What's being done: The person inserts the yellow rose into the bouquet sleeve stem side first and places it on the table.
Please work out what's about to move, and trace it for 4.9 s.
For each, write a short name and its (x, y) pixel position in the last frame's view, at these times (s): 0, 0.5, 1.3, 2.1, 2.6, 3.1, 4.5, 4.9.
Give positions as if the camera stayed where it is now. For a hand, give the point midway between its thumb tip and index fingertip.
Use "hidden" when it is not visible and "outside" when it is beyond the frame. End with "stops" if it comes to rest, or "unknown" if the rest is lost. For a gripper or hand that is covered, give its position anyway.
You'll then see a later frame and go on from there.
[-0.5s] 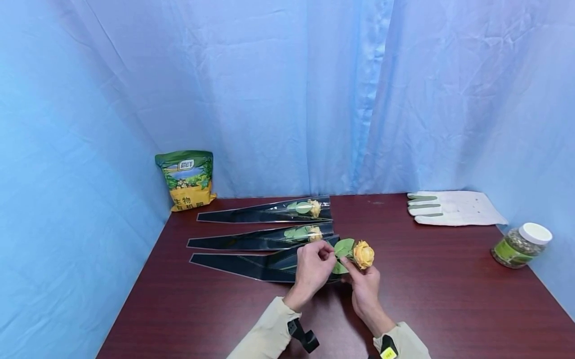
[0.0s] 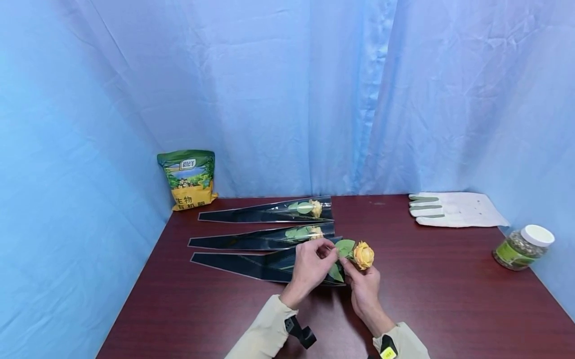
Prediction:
yellow rose with leafy stem: (358, 255) (360, 256) (360, 257) (360, 256) (355, 258) (349, 260) (345, 260) (343, 262)
left hand: (340, 248) (331, 257) (325, 258) (325, 257) (327, 259) stops
right hand: (349, 255) (351, 255) (352, 253) (368, 248) (362, 254) (356, 256) stops

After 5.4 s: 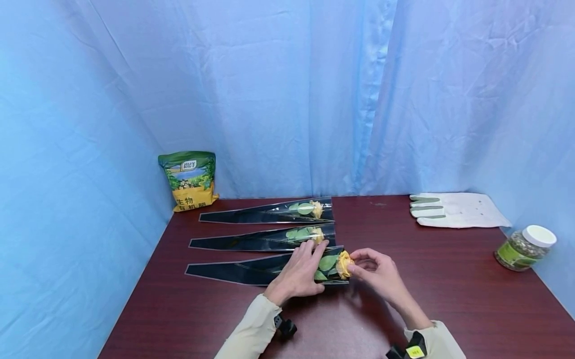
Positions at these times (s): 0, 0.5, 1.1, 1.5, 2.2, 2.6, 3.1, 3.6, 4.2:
yellow rose with leafy stem: (340, 264) (333, 265) (326, 265) (325, 265) (324, 267) (323, 267) (320, 270) stops
left hand: (331, 262) (330, 260) (329, 260) (329, 261) (328, 263) (327, 264) (327, 265) (325, 270) (321, 269)
right hand: (353, 261) (350, 263) (344, 264) (342, 265) (342, 276) (341, 278) stops

